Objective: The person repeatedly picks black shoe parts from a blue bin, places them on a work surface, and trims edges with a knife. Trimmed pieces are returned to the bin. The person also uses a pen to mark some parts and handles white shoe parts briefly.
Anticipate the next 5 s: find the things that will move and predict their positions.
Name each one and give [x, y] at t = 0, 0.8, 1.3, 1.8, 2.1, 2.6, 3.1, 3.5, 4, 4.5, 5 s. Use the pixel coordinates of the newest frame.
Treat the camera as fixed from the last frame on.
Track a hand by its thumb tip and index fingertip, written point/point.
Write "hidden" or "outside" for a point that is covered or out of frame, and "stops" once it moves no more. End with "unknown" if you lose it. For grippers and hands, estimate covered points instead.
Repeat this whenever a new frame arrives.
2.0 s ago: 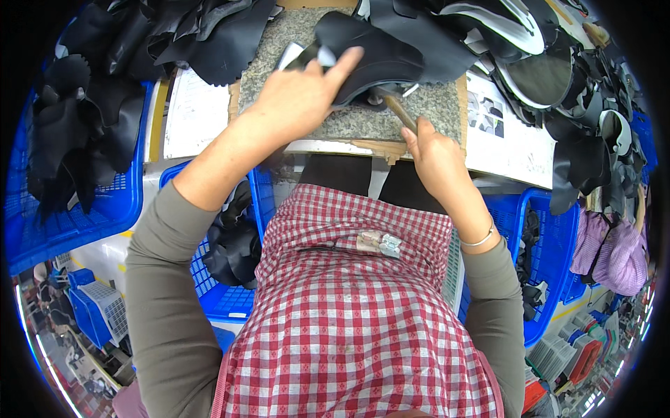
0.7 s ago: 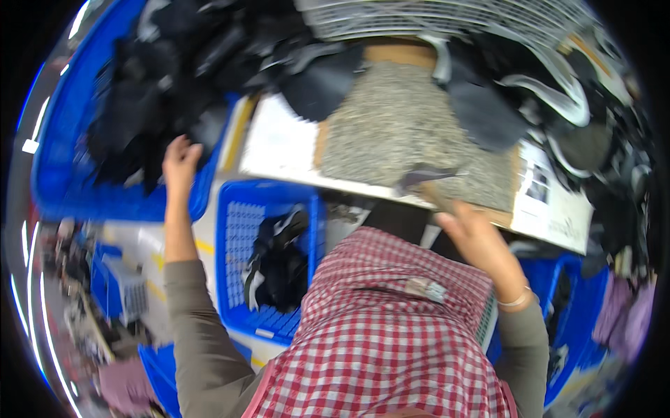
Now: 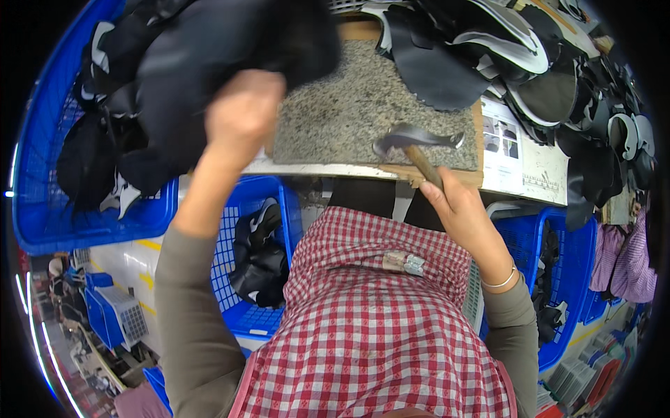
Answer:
hammer with wooden handle: [421, 160] [413, 136] [407, 126] [415, 120] [410, 116] [408, 118] [402, 122] [397, 118] [387, 120] [424, 140] [446, 155]
black leather shoe upper: [230, 63] [338, 103] [341, 98] [330, 90] [330, 90] [330, 90] [330, 90] [351, 88] [348, 87] [335, 81] [411, 95]
black shoe upper with white lining: hidden [180, 146] [180, 146] [180, 146] [182, 157] [146, 121] [183, 138] [175, 149] stops
left hand: [266, 97]/[280, 78] [326, 144]/[321, 82] [335, 129]/[337, 68] [322, 138]/[304, 96] [199, 203]/[176, 185] [105, 136]/[102, 144] [162, 144]/[139, 140] [332, 129]/[322, 69] [340, 134]/[316, 76] [364, 37]/[392, 24] [352, 129]/[379, 93]
right hand: [423, 186]/[434, 181] [420, 163]/[435, 162] [408, 141]/[428, 145] [413, 137]/[429, 129] [409, 135]/[423, 130] [410, 136]/[423, 129] [404, 140]/[422, 142] [404, 135]/[423, 137] [390, 142]/[410, 140] [433, 171]/[447, 166] [450, 174]/[461, 179]

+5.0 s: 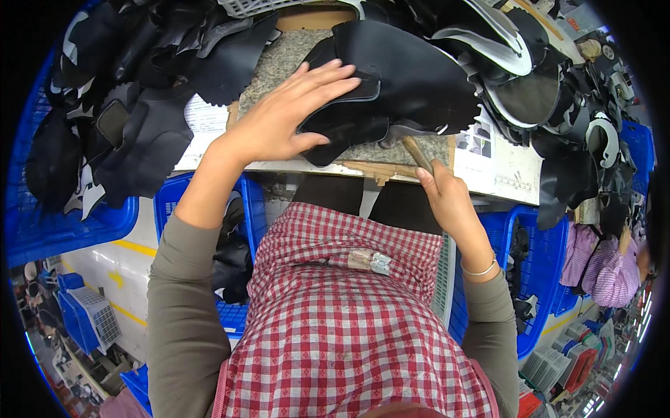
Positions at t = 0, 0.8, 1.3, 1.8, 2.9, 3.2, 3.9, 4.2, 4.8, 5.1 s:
hammer with wooden handle: [416, 153] [371, 109] [348, 127] [376, 149] [372, 116] [398, 126] [382, 144] [397, 161] [401, 111] [394, 110]
black leather shoe upper: [382, 89] [335, 85] [354, 77] [189, 241] [208, 268] [208, 268] hidden hidden hidden hidden
black leather shoe upper: hidden hidden hidden hidden [87, 97] [243, 91] [298, 87] [301, 44] [318, 97] [317, 96]
left hand: [316, 123]/[348, 87] [333, 73]/[342, 61] [344, 63]/[345, 48] [175, 289]/[161, 261] unknown
right hand: [419, 172]/[431, 177] [375, 136]/[394, 137] [352, 141]/[373, 138] [386, 165]/[398, 158] [383, 131]/[396, 117] [399, 145]/[413, 143] [387, 163]/[402, 155] [400, 184]/[407, 173] [407, 139]/[420, 135] [393, 137]/[410, 136]

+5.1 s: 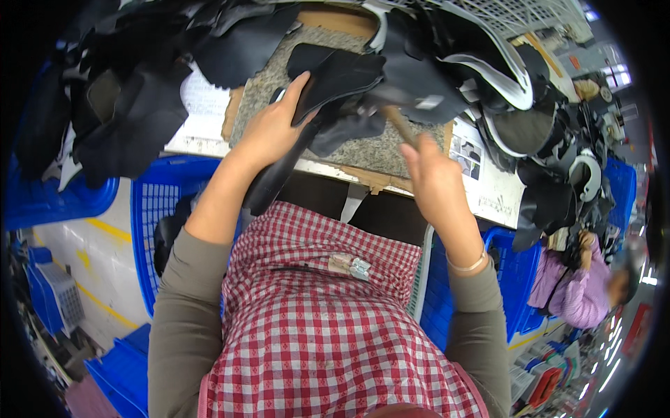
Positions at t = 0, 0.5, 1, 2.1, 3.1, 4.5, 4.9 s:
hammer with wooden handle: [399, 123] [367, 132] [390, 136] [417, 156] [376, 187] [389, 124] [388, 128]
black shoe upper with white lining: [126, 120] [126, 120] [126, 120] [126, 120] [126, 120] [96, 121] [114, 125]
black leather shoe upper: [325, 96] [324, 94] [327, 92] [417, 119] [175, 231] [177, 252] [177, 252]
left hand: [310, 114]/[305, 74] [314, 106]/[310, 69] [312, 109]/[309, 71] [381, 105]/[410, 94] [156, 280]/[148, 254] [101, 98]/[87, 80] [192, 12]/outside
right hand: [395, 149]/[410, 150] [373, 157]/[391, 152] [382, 157]/[399, 153] [419, 179]/[433, 179] [378, 208]/[392, 200] [399, 139]/[408, 128] [399, 144]/[408, 133]

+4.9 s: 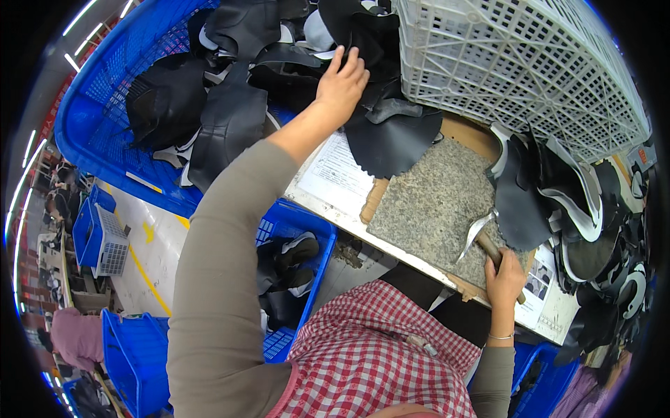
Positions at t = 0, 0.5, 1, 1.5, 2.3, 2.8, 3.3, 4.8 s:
hammer with wooden handle: [487, 245] [487, 246] [488, 245] [490, 247] [538, 317] [541, 289] [540, 293] [545, 325]
black shoe upper with white lining: [228, 127] [228, 127] [228, 127] [228, 127] [255, 186] [409, 146] [439, 194] [463, 207]
black shoe upper with olive lining: [288, 71] [267, 76] [276, 79] [271, 93] [271, 93] hidden hidden hidden
left hand: [350, 85]/[366, 65] [250, 57]/[246, 53] [270, 69]/[266, 60] [287, 224]/[271, 203] [217, 187]/[213, 186] [406, 171]/[412, 157] [393, 233]/[420, 219] [452, 250]/[459, 233]
right hand: [492, 259]/[501, 252] [491, 259]/[500, 252] [493, 259]/[501, 251] [491, 255]/[502, 251] [527, 332]/[533, 329] [529, 295]/[538, 293] [524, 311]/[538, 305] [524, 227]/[525, 238]

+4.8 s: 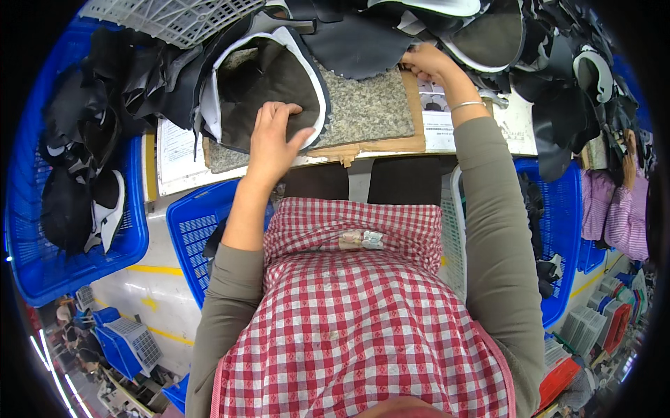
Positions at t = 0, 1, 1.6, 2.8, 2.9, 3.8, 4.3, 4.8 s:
pen: hidden [345, 100] [372, 96] [369, 147] [364, 141] [330, 129] [304, 118] [293, 138]
black shoe upper with white lining: [262, 89] [265, 82] [245, 88] [381, 56] [377, 55] [422, 83] stops
black shoe upper with white lining: [173, 84] [173, 84] [173, 84] [200, 79] [186, 82] [238, 89] [248, 91] [259, 69]
left hand: [306, 130]/[297, 110] [293, 97]/[287, 86] [277, 91]/[260, 70] [187, 99]/[186, 102] [172, 91]/[168, 95] [267, 125]/[256, 108] [265, 109]/[256, 101] [319, 90]/[317, 79]
right hand: [396, 57]/[406, 67] [309, 107]/[323, 109] [331, 89]/[340, 97] [332, 121]/[336, 100] [330, 120]/[331, 101] [284, 128]/[294, 124] [270, 127]/[288, 128] [266, 134]/[262, 122]

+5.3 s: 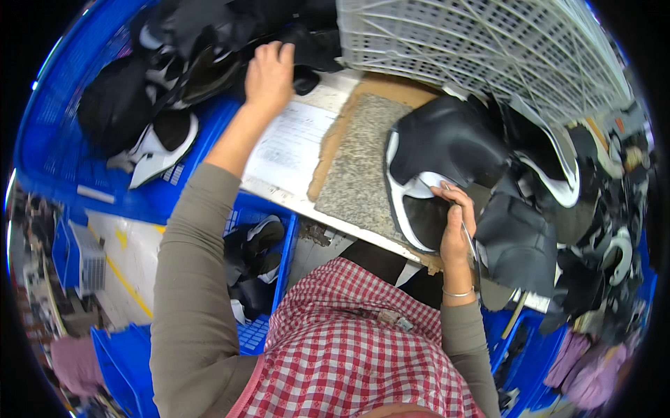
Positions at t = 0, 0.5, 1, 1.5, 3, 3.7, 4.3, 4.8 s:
pen: [464, 226] [458, 231] [436, 239] [421, 239] [426, 208] [400, 193] [393, 187] [425, 220]
black shoe upper with white lining: [448, 167] [450, 168] [451, 177] [444, 169] [486, 210] stops
black shoe upper with white lining: [298, 37] [256, 10] [343, 154] [327, 140] [435, 161] stops
black shoe upper with white lining: hidden hidden hidden hidden [240, 66] [333, 170] [330, 156] [342, 145]
left hand: [279, 70]/[291, 45] outside [369, 146]/[366, 107] [323, 177]/[326, 166] [232, 88]/[235, 78] [283, 161]/[265, 148] [332, 195]/[336, 180] [361, 170]/[355, 153]
right hand: [454, 206]/[444, 192] [443, 204]/[435, 196] [416, 205]/[418, 198] [401, 214]/[401, 208] [406, 183]/[405, 178] [383, 187]/[402, 161] [384, 174]/[396, 154] [390, 196]/[383, 189]

